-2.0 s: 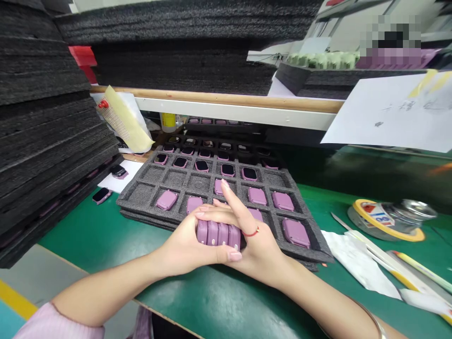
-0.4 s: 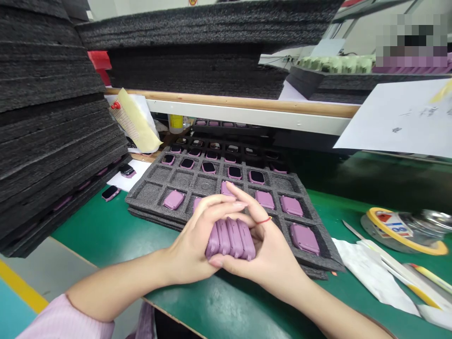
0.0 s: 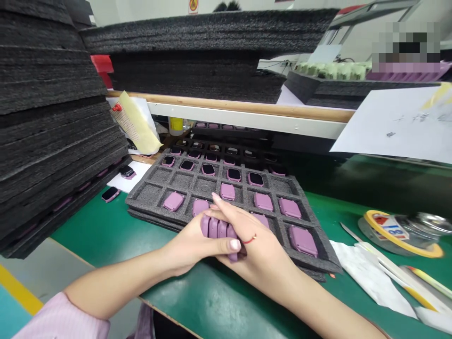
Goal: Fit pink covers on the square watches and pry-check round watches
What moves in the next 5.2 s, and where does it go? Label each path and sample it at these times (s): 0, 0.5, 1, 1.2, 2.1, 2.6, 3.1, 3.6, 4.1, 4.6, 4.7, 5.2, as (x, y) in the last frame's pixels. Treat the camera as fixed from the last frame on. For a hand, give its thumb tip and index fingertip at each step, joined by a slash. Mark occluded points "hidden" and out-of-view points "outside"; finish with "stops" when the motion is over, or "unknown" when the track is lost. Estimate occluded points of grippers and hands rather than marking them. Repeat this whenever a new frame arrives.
purple square watch: (232, 239) (229, 229) (225, 233) (224, 235) (227, 236) (229, 233) (237, 180) (201, 186) stops
purple square watch: (222, 230) (216, 232) (207, 238) (206, 238) (210, 239) (211, 237) (227, 240) (226, 242) (215, 229) (220, 235) (221, 236) (222, 239)
purple square watch: (213, 228) (208, 235) (200, 241) (199, 241) (203, 242) (204, 239) (217, 233) (217, 243) (203, 234) (203, 238) (203, 238) (204, 242)
purple square watch: (206, 226) (200, 235) (194, 239) (193, 240) (196, 241) (198, 239) (206, 232) (206, 245) (197, 236) (196, 241) stops
left hand: (247, 247)/(242, 224) (222, 216)/(238, 220) (210, 215)/(241, 236) (207, 214)/(239, 238) (210, 220)/(234, 219) (214, 213)/(234, 224) (232, 234)/(244, 229) (224, 221)/(240, 236) (213, 202)/(225, 225) (213, 205)/(238, 228) (214, 207)/(238, 229) (217, 211)/(242, 232)
right hand: (213, 244)/(218, 193) (238, 226)/(241, 231) (217, 255)/(223, 211) (218, 255)/(222, 212) (254, 276)/(225, 263) (223, 245)/(227, 213) (226, 189)/(227, 176) (215, 178)/(214, 173) (218, 236)/(222, 240) (222, 253)/(230, 211) (214, 256)/(220, 210) (245, 234)/(250, 202)

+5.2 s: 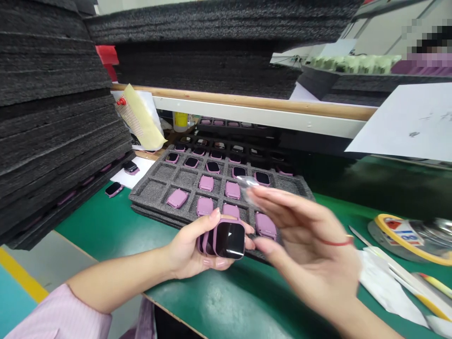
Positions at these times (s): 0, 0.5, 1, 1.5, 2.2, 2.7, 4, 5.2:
purple square watch: (230, 239) (230, 236) (235, 238) (236, 223) (184, 177) stops
purple square watch: (210, 241) (212, 241) (212, 235) (215, 237) (223, 241) (224, 230) (227, 230) (158, 197)
purple square watch: (202, 243) (203, 243) (203, 241) (206, 241) (206, 230) (205, 238) (209, 238) hidden
left hand: (225, 210)/(249, 232) (225, 209)/(241, 233) (224, 206)/(235, 236) (226, 205)/(239, 232) (238, 230)/(239, 232) (218, 197)/(237, 226) (225, 203)/(243, 226) unknown
right hand: (254, 235)/(262, 202) (260, 269)/(227, 259) (226, 253)/(229, 219) (232, 230)/(236, 203) (200, 157)/(197, 158) (226, 242)/(230, 241) (229, 251)/(222, 237) (153, 207)/(157, 189)

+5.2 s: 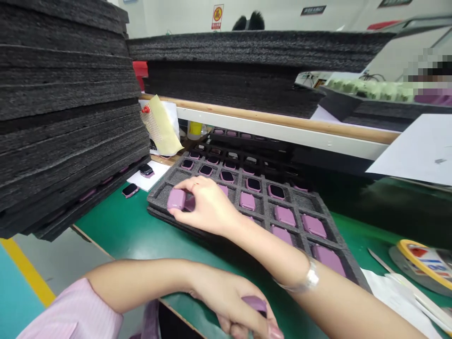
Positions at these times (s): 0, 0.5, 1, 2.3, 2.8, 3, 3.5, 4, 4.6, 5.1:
purple square watch: (177, 200) (167, 193) stops
purple square watch: hidden (257, 294) (262, 246) (282, 237) (275, 238) (279, 245) (275, 243) (299, 195) (306, 197) (311, 198)
purple square watch: (277, 192) (277, 192) (277, 192) (277, 192) (277, 192) (277, 192) (277, 192) (277, 192) (278, 186) (256, 178)
right hand: (173, 209)/(176, 192) (222, 199)/(216, 194) (252, 255)/(261, 260) (302, 242)/(305, 239) (272, 274)/(255, 262) (246, 264)/(253, 225) (251, 260)/(257, 226) (286, 202)/(285, 190) (269, 189)/(268, 184) (251, 182)/(250, 176)

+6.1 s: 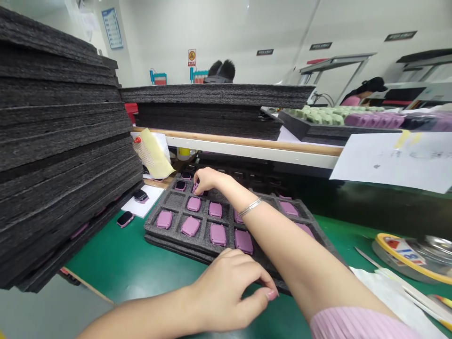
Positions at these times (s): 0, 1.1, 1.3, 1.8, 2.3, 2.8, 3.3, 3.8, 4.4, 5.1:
purple square watch: hidden (299, 263) (300, 259) (299, 258) (289, 261) (290, 263) (282, 260) (283, 266) (283, 263) (286, 257)
purple square watch: hidden (290, 259) (290, 256) (291, 256) (277, 260) (278, 262) (270, 261) (270, 267) (274, 263) (275, 258)
purple square watch: hidden (269, 257) (271, 256) (271, 256) (263, 259) (263, 262) (257, 261) (258, 269) (260, 267) (262, 258)
purple square watch: (197, 188) (249, 255) (249, 256) (249, 256) (244, 260) (244, 262) (238, 264) (241, 275) (242, 275) (245, 259)
left hand: (275, 291)/(275, 297) (248, 234)/(261, 249) (250, 236)/(261, 250) (247, 234)/(263, 252) (285, 301)/(274, 271) (286, 301)/(271, 268) (286, 300)/(271, 256) (289, 304)/(277, 262) (279, 292)/(280, 258) (290, 301)/(273, 257)
right hand: (193, 189)/(194, 185) (245, 269)/(253, 216) (246, 269)/(257, 214) (244, 272)/(257, 211) (243, 276)/(251, 217) (244, 276)/(258, 214) (248, 303)/(247, 223) (247, 309)/(236, 242) (240, 290)/(243, 209) (243, 281)/(263, 212)

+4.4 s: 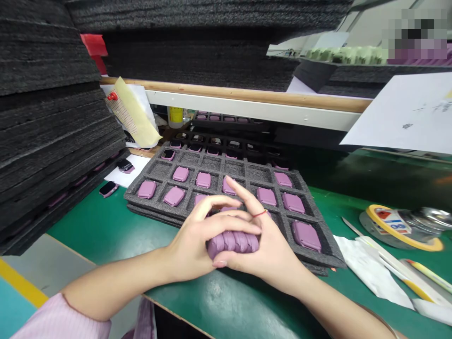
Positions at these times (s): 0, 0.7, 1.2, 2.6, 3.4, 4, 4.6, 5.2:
purple square watch: (252, 244) (257, 238) (263, 236) (246, 244) (249, 246) (255, 242) (250, 243) (237, 230)
purple square watch: (241, 242) (245, 235) (249, 234) (232, 240) (236, 244) (240, 239) (237, 237) (221, 231)
purple square watch: (229, 242) (233, 232) (237, 231) (221, 237) (224, 245) (227, 238) (226, 232) (212, 232)
purple square watch: (215, 246) (221, 230) (225, 229) (210, 234) (211, 245) (215, 242) (215, 229) (202, 231)
left hand: (251, 262)/(258, 229) (261, 271)/(251, 227) (258, 268)/(248, 218) (260, 269)/(254, 224) (247, 263)/(251, 228) (250, 272)/(253, 213) (258, 270)/(242, 203) (223, 218)/(241, 213)
right hand: (210, 260)/(227, 177) (216, 250)/(246, 179) (220, 248)/(253, 172) (218, 266)/(239, 197) (261, 201)/(228, 183) (211, 262)/(229, 179) (216, 246)/(246, 182) (240, 236)/(251, 240)

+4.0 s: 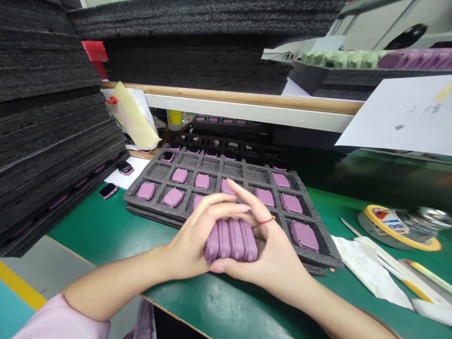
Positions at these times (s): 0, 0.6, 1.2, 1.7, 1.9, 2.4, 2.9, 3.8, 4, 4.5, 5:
purple square watch: (249, 241) (245, 242) (232, 229) (231, 232) (235, 240) (228, 243) (228, 241) (228, 234) (229, 232) (256, 175) (255, 176)
purple square watch: (237, 239) (234, 237) (218, 231) (214, 234) (216, 240) (208, 241) (211, 241) (208, 237) (210, 238) (217, 231) (219, 227)
purple square watch: (224, 238) (223, 233) (209, 232) (207, 235) (207, 240) (200, 241) (203, 242) (201, 238) (203, 238) (203, 233) (205, 231)
purple square watch: (212, 242) (212, 229) (200, 232) (197, 233) (198, 237) (193, 239) (195, 240) (194, 237) (196, 237) stops
left hand: (246, 271)/(249, 213) (254, 269)/(240, 204) (220, 218)/(239, 213) (216, 220)/(240, 218) (216, 224)/(242, 219) (208, 219)/(248, 239) (212, 221)/(241, 220) (209, 209)/(241, 219) (214, 210)/(237, 213) (223, 213)/(235, 216) (215, 197)/(227, 222)
right hand: (209, 262)/(226, 180) (214, 247)/(241, 183) (236, 235)/(246, 239) (233, 239)/(241, 239) (269, 219)/(278, 228) (220, 257)/(225, 215) unknown

